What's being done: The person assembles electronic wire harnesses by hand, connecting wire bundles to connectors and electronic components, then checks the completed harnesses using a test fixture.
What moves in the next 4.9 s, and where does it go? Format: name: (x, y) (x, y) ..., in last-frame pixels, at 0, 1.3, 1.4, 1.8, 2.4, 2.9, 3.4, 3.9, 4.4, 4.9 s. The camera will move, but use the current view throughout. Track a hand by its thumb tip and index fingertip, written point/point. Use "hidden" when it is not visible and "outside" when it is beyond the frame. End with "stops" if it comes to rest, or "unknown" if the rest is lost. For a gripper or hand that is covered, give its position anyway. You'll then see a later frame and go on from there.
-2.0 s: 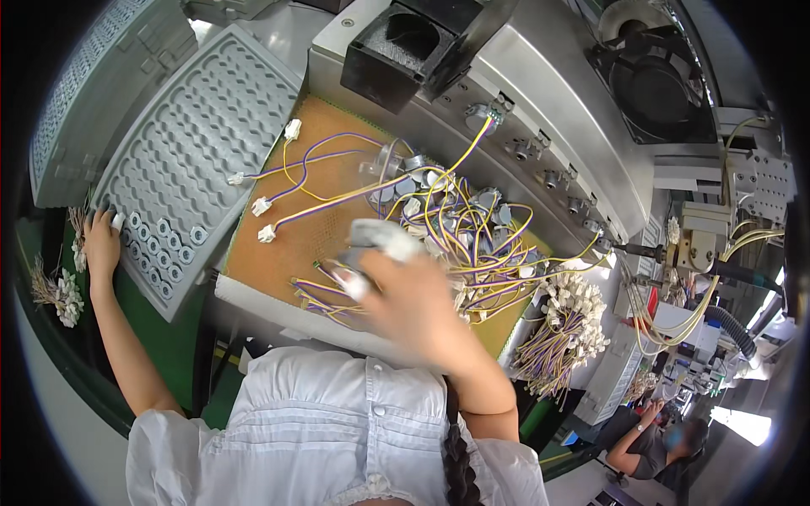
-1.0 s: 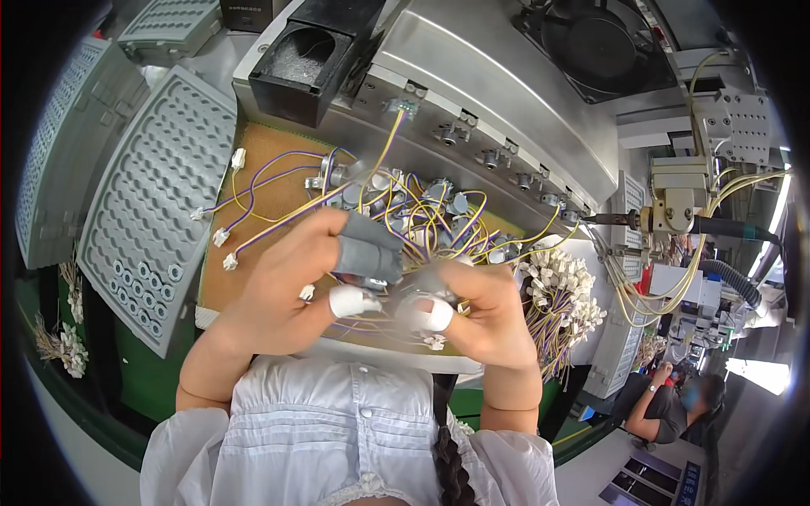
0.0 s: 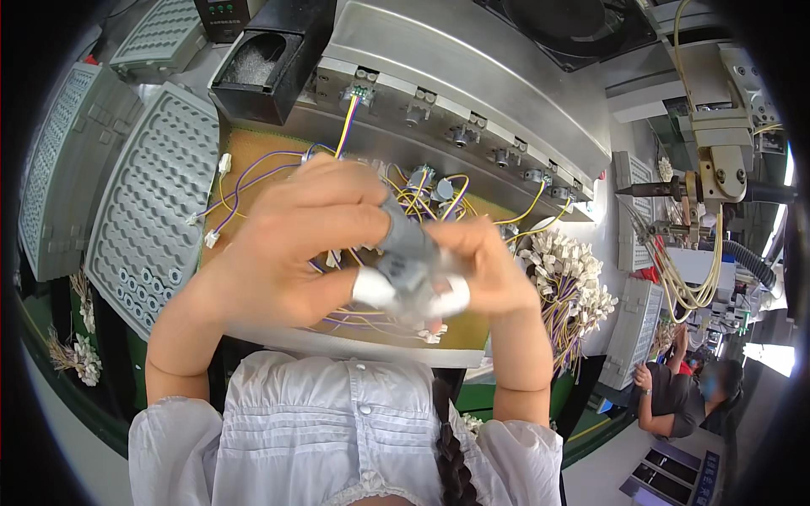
small round gray motor: (420, 281) (450, 177) (442, 169) (431, 146) (414, 112) stops
small round gray motor: hidden hidden hidden hidden hidden hidden hidden hidden (185, 269) (346, 295)
yellow and purple wire harness: (424, 310) (441, 229) (426, 221) (377, 226) (393, 170) stops
gray motor with attached wires: (538, 178) (538, 178) (538, 178) (538, 178) (526, 221) (512, 262) (482, 204) hidden hidden hidden
left hand: (357, 268)/(381, 236) (304, 319)/(311, 305) (298, 318)/(294, 300) (268, 299)/(258, 281) (277, 304)/(272, 288) (280, 305)/(271, 289) (269, 293)/(267, 278) (140, 278)/(131, 258) (186, 287)/(169, 249) (313, 305)/(317, 277)
right hand: (401, 293)/(393, 276) (438, 188)/(415, 182) (439, 184)/(405, 184) (397, 121)/(370, 131) (500, 230)/(514, 216) (477, 310)/(525, 257) (463, 284)/(518, 247) (386, 289)/(388, 260) (347, 293)/(360, 281) (352, 317)/(382, 305)

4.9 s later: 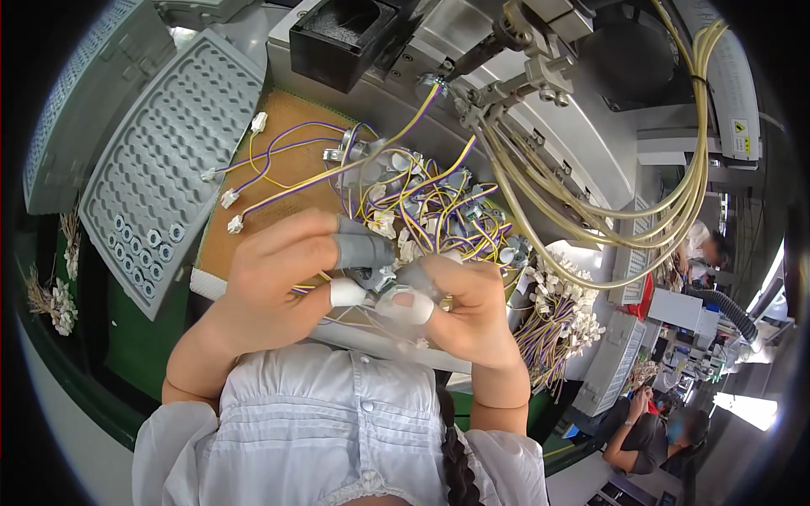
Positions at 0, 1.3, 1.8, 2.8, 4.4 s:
small round gray motor: (381, 280) (362, 259) (398, 279) (389, 284) (400, 314)
yellow and purple wire harness: hidden hidden hidden (437, 260) (436, 317)
left hand: (342, 286)/(356, 256) (350, 285)/(351, 228) (379, 305)/(387, 250) (338, 283)/(380, 261) (350, 295)/(379, 278)
right hand: (384, 304)/(412, 296) (577, 267)/(576, 268) (588, 256)/(594, 245) (392, 319)/(421, 310) (409, 324)/(432, 318)

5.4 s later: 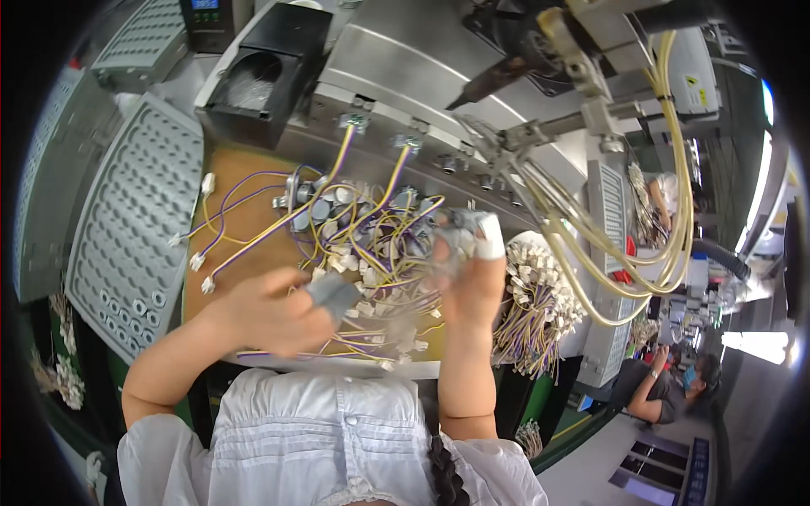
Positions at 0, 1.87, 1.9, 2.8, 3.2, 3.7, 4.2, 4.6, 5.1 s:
small round gray motor: (466, 228) (451, 161) stops
small round gray motor: hidden (136, 301) (147, 305) (371, 349) (398, 320) (497, 231) (466, 208) (479, 208) (501, 208)
yellow and purple wire harness: (433, 285) (432, 213) stops
yellow and purple wire harness: hidden (385, 320) (373, 325) (320, 346) (397, 342) (467, 273) (453, 244) (461, 222) (461, 222)
left hand: (320, 313)/(329, 305) (142, 315)/(121, 291) (151, 320)/(132, 290) (332, 343)/(348, 326) (346, 320)/(366, 304) (339, 336)/(342, 316) (316, 311)/(321, 277) (365, 353)/(353, 293) (378, 396)/(363, 359)
right hand: (482, 223)/(443, 214) (374, 320)/(383, 304) (363, 323)/(373, 306) (378, 361)/(402, 342) (390, 331)/(387, 318) (514, 233)/(472, 224) (500, 199)/(460, 194) (442, 308)/(360, 276) (365, 341)/(338, 293)

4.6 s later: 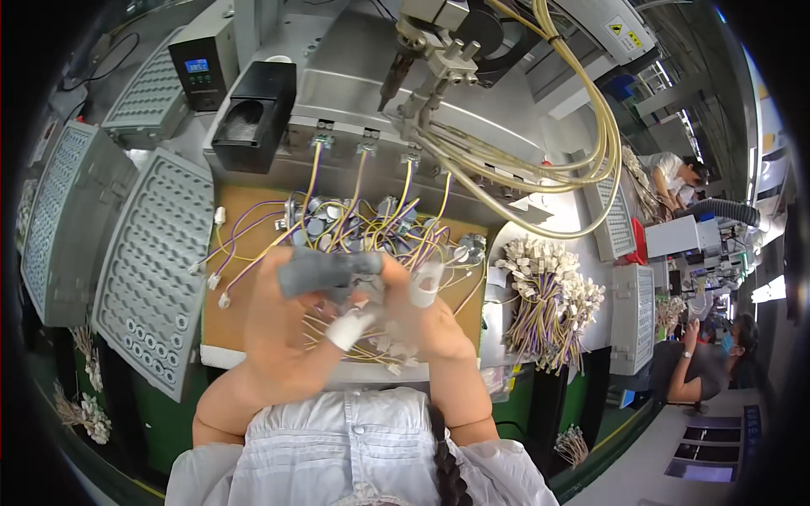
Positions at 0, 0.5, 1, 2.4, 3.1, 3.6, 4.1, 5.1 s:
white tape strip: hidden hidden hidden (338, 360) (353, 367) (362, 363) (384, 335) (377, 332)
left hand: (349, 323)/(325, 258) (366, 365)/(336, 311) (363, 369)/(319, 309) (330, 352)/(341, 327) (336, 381)/(350, 359) (329, 410)/(324, 355) (336, 385)/(319, 355) (312, 397)/(242, 365)
right hand: (414, 276)/(346, 266) (355, 322)/(330, 284) (349, 332)/(339, 289) (363, 328)/(368, 329) (349, 341)/(352, 333) (359, 334)/(344, 355) (356, 335)/(339, 353) (343, 341)/(343, 354)

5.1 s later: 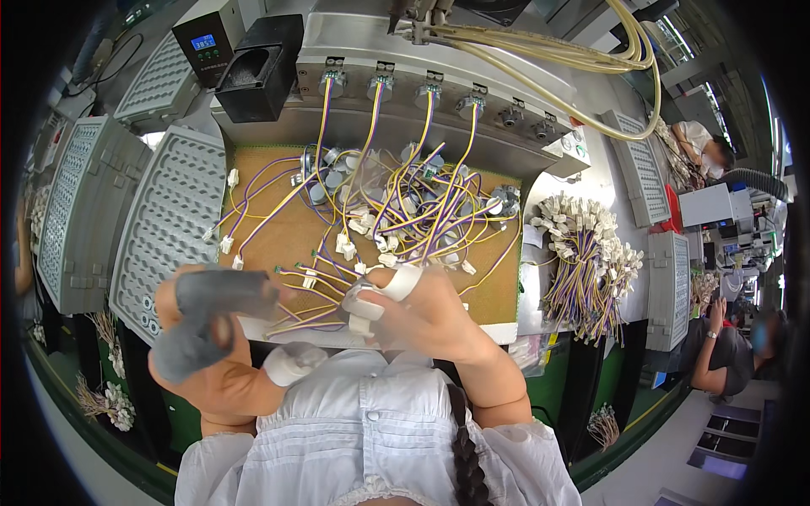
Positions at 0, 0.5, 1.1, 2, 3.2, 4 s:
white tape strip: (400, 283) (401, 299) (412, 266) (388, 265) (363, 273) (361, 281)
left hand: (319, 358)/(225, 310) (356, 346)/(372, 348) (353, 337)/(316, 276) (352, 401)/(357, 326) (326, 345)/(312, 340) (290, 354)/(299, 311)
right hand: (360, 293)/(360, 311) (359, 316)/(378, 316) (363, 285)/(346, 245) (348, 279)/(324, 250) (328, 285)/(291, 258) (327, 294)/(294, 272)

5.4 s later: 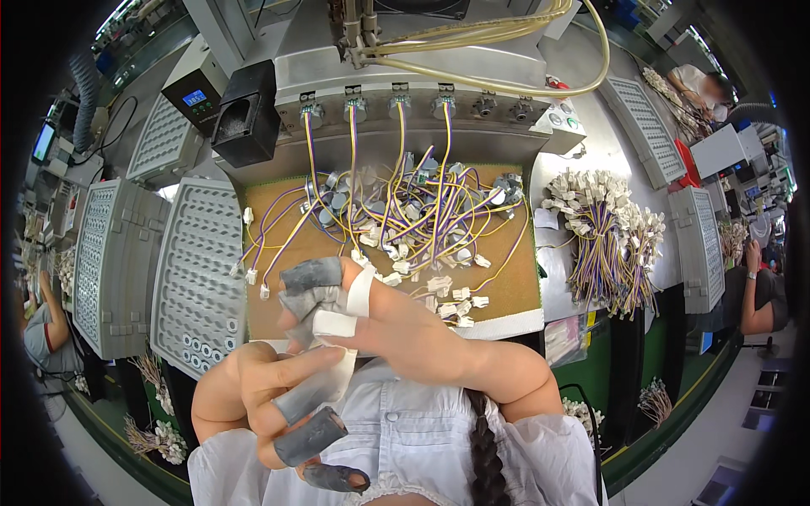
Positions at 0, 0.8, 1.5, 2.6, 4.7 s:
left hand: (330, 403)/(326, 387) (323, 377)/(300, 373) (327, 461)/(311, 429) (327, 470)/(312, 413) (363, 438)/(327, 431)

